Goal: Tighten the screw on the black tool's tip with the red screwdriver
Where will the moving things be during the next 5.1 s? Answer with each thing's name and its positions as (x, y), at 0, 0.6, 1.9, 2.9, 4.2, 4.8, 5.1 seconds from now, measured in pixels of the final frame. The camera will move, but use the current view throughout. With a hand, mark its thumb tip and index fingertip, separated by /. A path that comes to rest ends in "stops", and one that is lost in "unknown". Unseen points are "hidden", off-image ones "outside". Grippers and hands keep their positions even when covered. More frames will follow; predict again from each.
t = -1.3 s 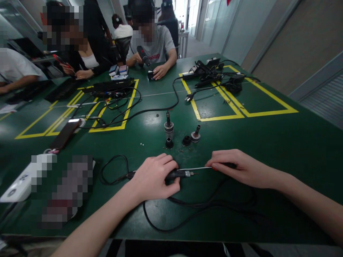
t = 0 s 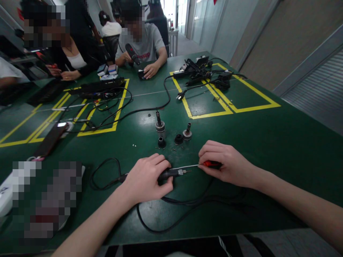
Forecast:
right hand: (199, 164)/(201, 170) (199, 164)/(204, 171) (204, 164)/(203, 172) (203, 159)/(201, 166) (204, 166)/(200, 160) (202, 164)/(200, 162) (202, 161)/(201, 164)

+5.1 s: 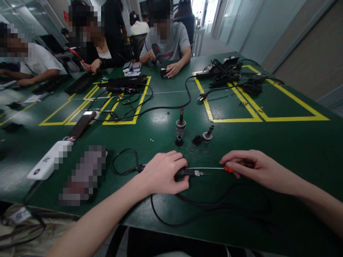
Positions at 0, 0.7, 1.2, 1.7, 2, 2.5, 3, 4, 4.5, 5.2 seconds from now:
right hand: (223, 165)/(218, 169) (223, 173)/(218, 170) (222, 172)/(219, 170) (222, 173)/(221, 170) (224, 162)/(221, 172) (225, 160)/(221, 171) (223, 161)/(220, 172) (220, 171)/(219, 178) (220, 172)/(216, 172) (224, 167)/(214, 169)

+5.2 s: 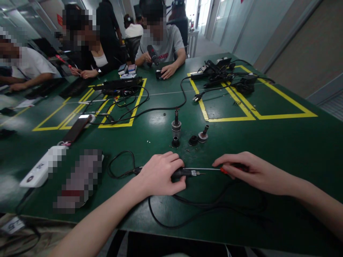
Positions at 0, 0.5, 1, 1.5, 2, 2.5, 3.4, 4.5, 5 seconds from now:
right hand: (219, 166)/(211, 169) (219, 164)/(211, 167) (217, 166)/(216, 174) (218, 164)/(213, 171) (219, 167)/(213, 170) (219, 165)/(213, 171) (218, 170)/(212, 170) stops

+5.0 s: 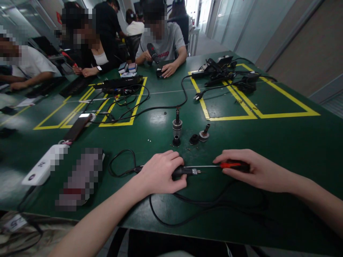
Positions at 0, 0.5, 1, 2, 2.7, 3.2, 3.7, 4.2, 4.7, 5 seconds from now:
right hand: (219, 169)/(212, 166) (219, 171)/(213, 167) (220, 172)/(214, 169) (219, 167)/(214, 173) (220, 168)/(212, 167) (220, 166)/(212, 168) (220, 170)/(212, 170) (219, 172)/(213, 170) (220, 173)/(214, 173) (221, 169)/(212, 171)

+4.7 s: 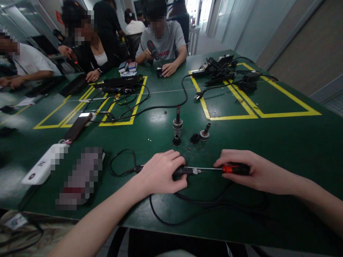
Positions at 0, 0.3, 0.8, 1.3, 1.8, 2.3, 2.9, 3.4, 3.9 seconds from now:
red and black screwdriver: (226, 168) (224, 169) (225, 167) (224, 166) (223, 161) (210, 164) (223, 164) stops
right hand: (220, 173)/(215, 172) (221, 169)/(212, 170) (218, 170)/(212, 171) (217, 171)/(213, 170) (212, 163)/(211, 170) (214, 162)/(214, 171) (216, 163)/(216, 167) (216, 164)/(212, 170) (218, 168)/(211, 171)

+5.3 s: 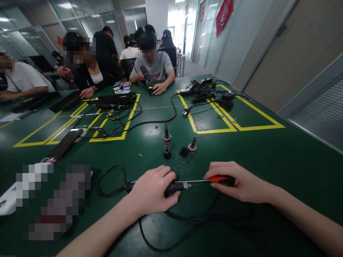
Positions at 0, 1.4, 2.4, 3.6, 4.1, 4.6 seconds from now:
right hand: (209, 183)/(205, 186) (212, 181)/(202, 180) stops

